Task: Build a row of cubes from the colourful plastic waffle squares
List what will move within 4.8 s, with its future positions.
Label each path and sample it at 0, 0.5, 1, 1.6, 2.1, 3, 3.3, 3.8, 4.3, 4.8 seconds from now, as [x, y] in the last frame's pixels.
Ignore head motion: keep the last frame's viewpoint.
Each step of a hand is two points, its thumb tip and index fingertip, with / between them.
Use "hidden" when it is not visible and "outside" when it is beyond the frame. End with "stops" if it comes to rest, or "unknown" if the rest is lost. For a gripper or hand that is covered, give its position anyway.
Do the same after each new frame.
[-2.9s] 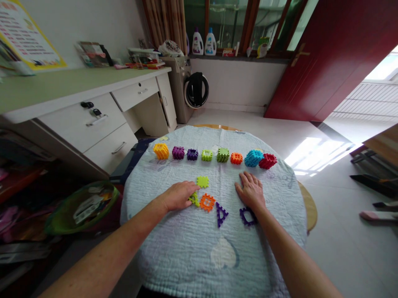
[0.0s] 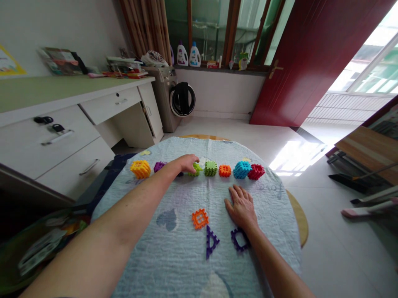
dark purple square frame: [240, 239] [240, 239] [240, 239] [240, 239] [240, 240] [175, 220] [175, 223] [176, 214] [176, 219] [176, 219]
dark purple waffle triangle: [211, 242] [211, 242] [211, 242] [211, 242] [211, 242] [211, 242] [211, 242] [211, 242] [207, 233] [182, 217]
left hand: [193, 172]/[199, 163] [193, 174]/[199, 166] [175, 168]/[178, 156] [211, 259]/[217, 243] [233, 258]/[231, 245] [172, 221]/[178, 213] [173, 232]/[180, 218] [175, 224]/[179, 209] [209, 244]/[209, 238] [177, 221]/[184, 213]

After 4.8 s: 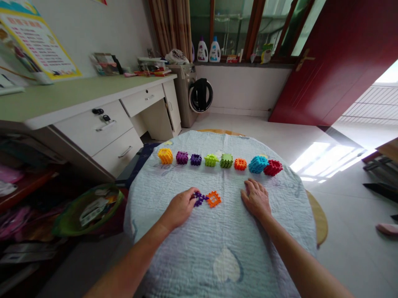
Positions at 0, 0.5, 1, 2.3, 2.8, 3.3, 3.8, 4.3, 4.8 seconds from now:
dark purple square frame: [195, 199] [195, 199] [195, 200] [197, 156] [197, 156] hidden hidden hidden hidden
dark purple waffle triangle: [200, 198] [196, 198] [196, 198] [197, 156] [197, 155] hidden hidden hidden hidden
left hand: [195, 201]/[201, 196] [193, 193]/[199, 187] [194, 206]/[199, 196] [195, 161]/[200, 153] [195, 161]/[199, 155] [191, 156]/[193, 145] [192, 195]/[197, 189] stops

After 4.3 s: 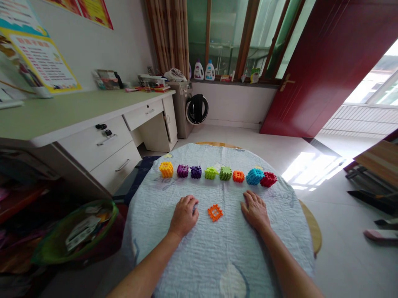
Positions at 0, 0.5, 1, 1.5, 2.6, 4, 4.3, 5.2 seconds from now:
orange square frame: [215, 213] [213, 213] [228, 208] [228, 207] [238, 172] hidden hidden hidden
right hand: [243, 202]/[243, 194] [213, 222]/[212, 206] [231, 211]/[233, 197] [224, 209]/[228, 206] [244, 174]/[234, 170] [239, 205]/[238, 195] stops

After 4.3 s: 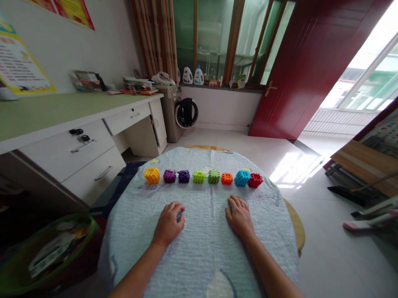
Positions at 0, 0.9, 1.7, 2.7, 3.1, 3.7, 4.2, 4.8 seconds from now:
yellow waffle square stack: [152, 175] [152, 175] [152, 176] [153, 184] [162, 191] [192, 202] [204, 203] [204, 203]
left hand: [181, 215]/[185, 211] [181, 215]/[185, 211] [154, 179]/[140, 169] [158, 191]/[153, 181] [159, 193]/[159, 179] [196, 210]/[195, 192] [192, 188]/[189, 169] [186, 183]/[189, 174]

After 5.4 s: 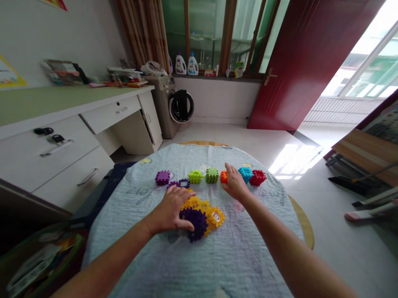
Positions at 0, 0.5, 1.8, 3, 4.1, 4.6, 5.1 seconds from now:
magenta purple waffle square stack: [163, 178] [166, 182] hidden [179, 189] [196, 191] hidden hidden
lime green waffle square stack: [195, 176] [195, 176] [193, 188] [186, 202] [164, 205] stops
olive green waffle square stack: [212, 175] [212, 175] [212, 183] [213, 187] hidden hidden hidden
orange waffle square stack: [224, 177] [225, 184] [215, 190] stops
blue waffle square stack: [245, 175] [245, 175] [245, 175] [245, 175] [250, 172] [217, 179] [204, 207]
left hand: [193, 225]/[196, 194] [167, 189]/[169, 179] [198, 197]/[194, 182] [181, 205]/[173, 188] [201, 212]/[209, 199] [196, 188]/[197, 179] [191, 205]/[203, 190]
right hand: [226, 183]/[224, 166] [227, 193]/[224, 185] [207, 192]/[209, 178] [210, 196]/[217, 173] [236, 179]/[234, 179] [217, 188]/[209, 174] [208, 197]/[199, 190]

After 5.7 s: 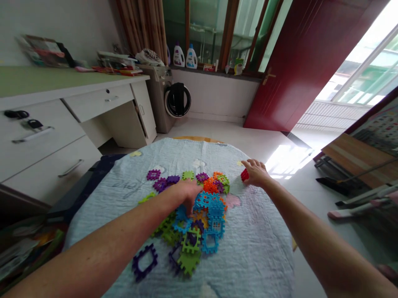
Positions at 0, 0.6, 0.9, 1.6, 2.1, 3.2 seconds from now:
red waffle square stack: [246, 175] [242, 174] [241, 174] [196, 202] [202, 207] [186, 208]
left hand: [187, 221]/[201, 194] [192, 216]/[202, 202] [194, 206]/[200, 196] [178, 185]/[177, 170] [167, 229]/[164, 196] [150, 200]/[146, 181]
right hand: [245, 181]/[241, 162] [246, 180]/[242, 177] [242, 180]/[238, 174] [198, 196]/[194, 177] [201, 227]/[202, 191] [211, 185]/[211, 176]

